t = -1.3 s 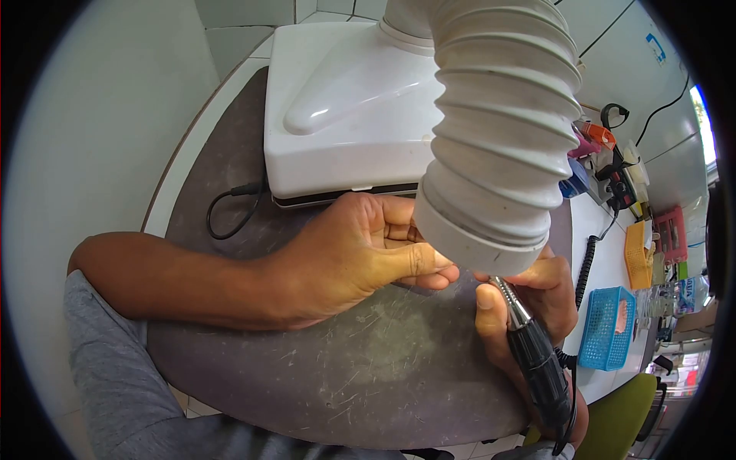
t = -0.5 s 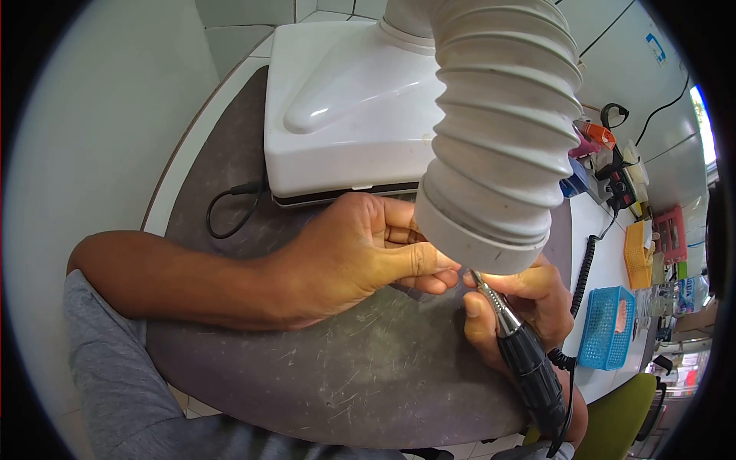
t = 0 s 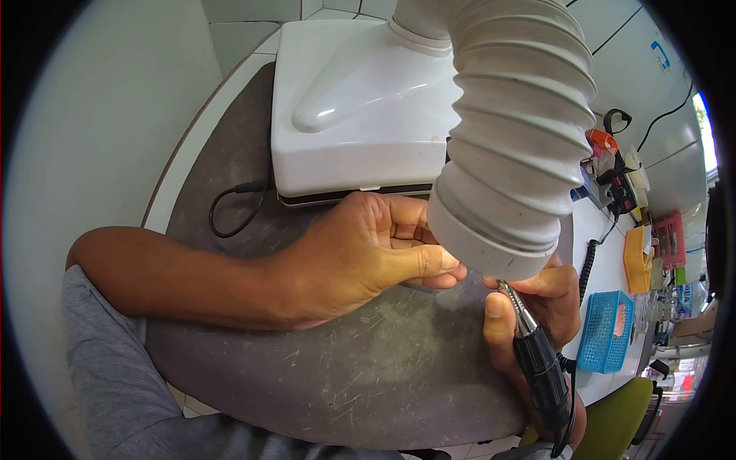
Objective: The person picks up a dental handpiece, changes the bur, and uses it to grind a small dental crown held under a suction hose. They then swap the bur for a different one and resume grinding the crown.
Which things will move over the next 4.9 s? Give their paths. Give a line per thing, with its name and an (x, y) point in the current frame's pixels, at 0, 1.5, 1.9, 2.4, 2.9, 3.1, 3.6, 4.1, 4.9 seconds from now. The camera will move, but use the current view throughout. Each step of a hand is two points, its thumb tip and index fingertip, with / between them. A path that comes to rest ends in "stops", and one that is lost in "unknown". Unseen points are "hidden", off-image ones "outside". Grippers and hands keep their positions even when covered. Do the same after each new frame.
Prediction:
right hand: (482, 300)/(514, 270) (472, 300)/(500, 274) (473, 302)/(504, 272) (477, 300)/(509, 268) (477, 301)/(508, 270) (470, 302)/(498, 275) (467, 305)/(498, 275) (482, 312)/(515, 285) (465, 305)/(496, 279)

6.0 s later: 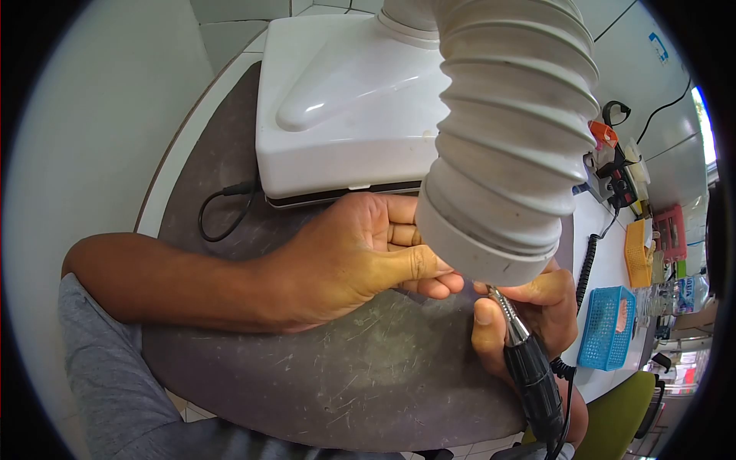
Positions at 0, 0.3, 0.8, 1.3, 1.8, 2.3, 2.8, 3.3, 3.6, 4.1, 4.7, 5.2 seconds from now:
left hand: (457, 259)/(472, 238) (457, 260)/(472, 252) (456, 254)/(469, 251) (454, 255)/(469, 249) (452, 241)/(469, 235) (449, 241)/(462, 242) (446, 243)/(461, 241) (446, 241)/(466, 238) (460, 251)/(469, 239) (461, 265)/(465, 254) stops
right hand: (465, 308)/(506, 276) (460, 301)/(498, 279) (459, 302)/(495, 277) (459, 298)/(497, 272) (471, 302)/(516, 266) (461, 303)/(499, 272) (464, 303)/(501, 269) (478, 298)/(518, 264) (470, 307)/(511, 274) (464, 310)/(503, 279) (461, 309)/(502, 275) (461, 315)/(499, 283)

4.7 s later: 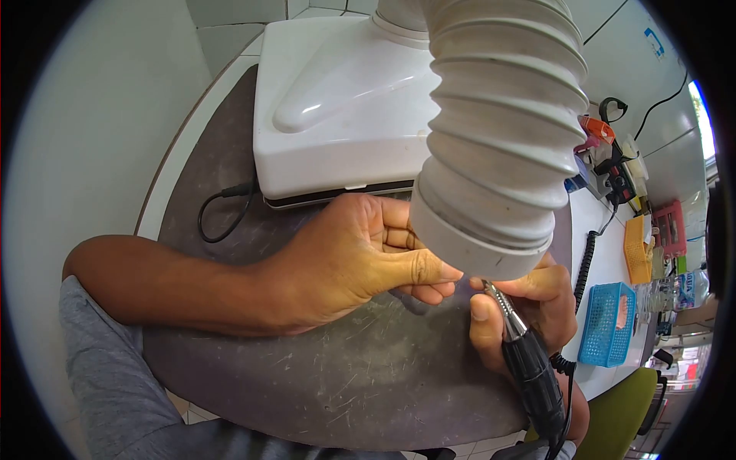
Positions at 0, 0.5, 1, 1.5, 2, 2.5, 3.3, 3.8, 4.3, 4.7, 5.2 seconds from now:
black and silver dental handpiece: (526, 355) (525, 357) (527, 355) (523, 357) (522, 355) (524, 355) (522, 356) (588, 365) (561, 457) (557, 456) (574, 369)
right hand: (458, 306)/(497, 270) (458, 312)/(495, 279) (460, 304)/(495, 273) (458, 305)/(492, 274) (459, 297)/(495, 263) (464, 296)/(501, 267) (458, 302)/(492, 273) (584, 366)/(557, 341) outside outside (532, 321)/(528, 281)

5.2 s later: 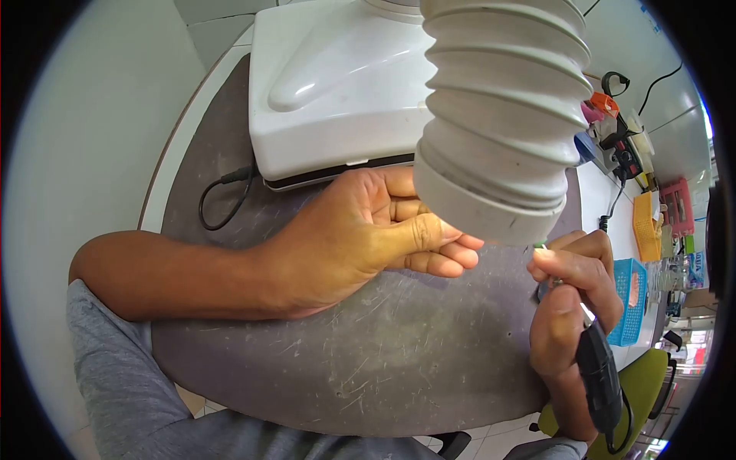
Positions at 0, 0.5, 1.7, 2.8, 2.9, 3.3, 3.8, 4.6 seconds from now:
black and silver dental handpiece: (593, 347) (558, 341) (548, 334) (542, 335) (540, 331) (545, 330) (543, 331) (587, 299)
left hand: (455, 221)/(465, 206) (442, 230)/(467, 196) (461, 224)/(473, 212) (459, 237)/(470, 214) (457, 235)/(470, 216) (455, 235)/(468, 217) (457, 227)/(469, 215) (456, 217)/(465, 219)
right hand: (548, 296)/(541, 255) (482, 296)/(526, 265) (477, 280)/(512, 250) (473, 273)/(507, 249) (473, 270)/(506, 246) (477, 275)/(515, 240) (473, 281)/(509, 244) (527, 253)/(549, 226)

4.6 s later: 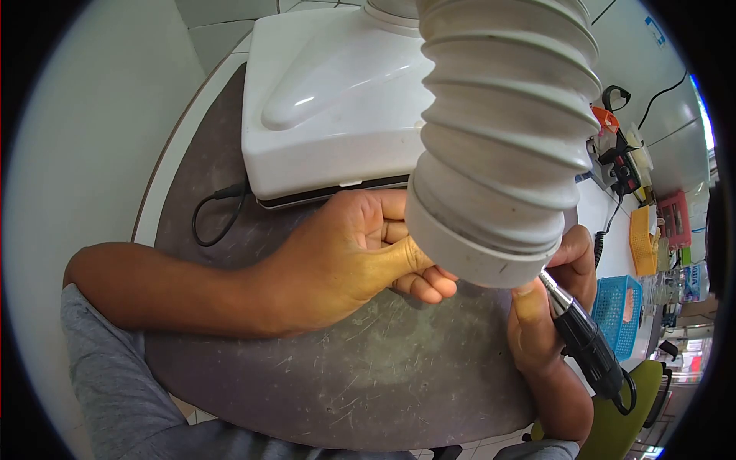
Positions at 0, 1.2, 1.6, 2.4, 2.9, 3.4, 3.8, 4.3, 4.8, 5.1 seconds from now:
black and silver dental handpiece: (577, 328) (554, 352) (555, 353) (546, 353) (546, 353) (555, 358) (550, 357) (556, 345) (553, 348) (556, 351)
left hand: (449, 244)/(458, 244) (452, 267)/(456, 262) (452, 264)/(453, 261) (451, 256)/(454, 257) (451, 262)/(454, 262) (453, 260)/(454, 263) (450, 255)/(453, 261) (448, 243)/(457, 242) (449, 262)/(464, 238) (453, 266)/(464, 238)
right hand: (519, 281)/(543, 253) (474, 309)/(502, 290) (478, 313)/(504, 290) (472, 309)/(496, 289) (472, 311)/(496, 290) (483, 319)/(506, 293) (475, 314)/(497, 293) (501, 289)/(533, 268) (490, 296)/(526, 266) (490, 307)/(527, 270)

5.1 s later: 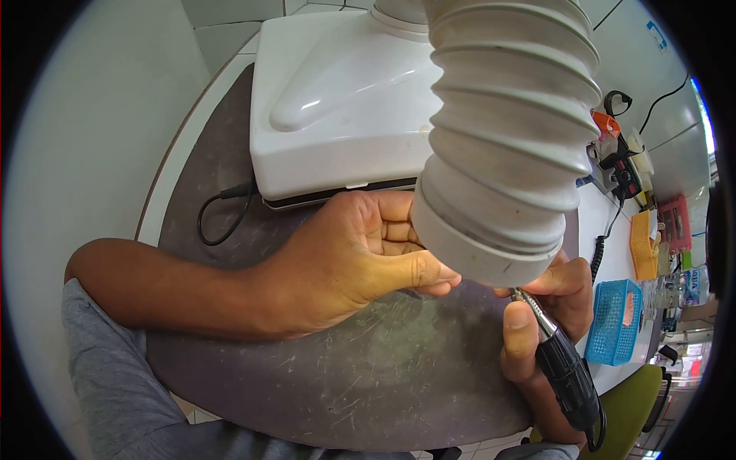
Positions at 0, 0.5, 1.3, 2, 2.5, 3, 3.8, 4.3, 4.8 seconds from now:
black and silver dental handpiece: (557, 352) (535, 362) (523, 364) (521, 365) (531, 357) (527, 359) (524, 356) (529, 362) (532, 362)
left hand: (456, 268)/(467, 241) (459, 266)/(464, 220) (459, 278)/(470, 228) (451, 272)/(461, 220) (451, 273)/(464, 219) (450, 276)/(466, 219) (453, 267)/(464, 228) stops
right hand: (492, 308)/(528, 272) (475, 307)/(510, 278) (460, 302)/(489, 279) (462, 305)/(488, 282) (468, 306)/(495, 278) (462, 308)/(487, 281) (467, 303)/(492, 277) (472, 303)/(497, 279) (476, 303)/(504, 280)

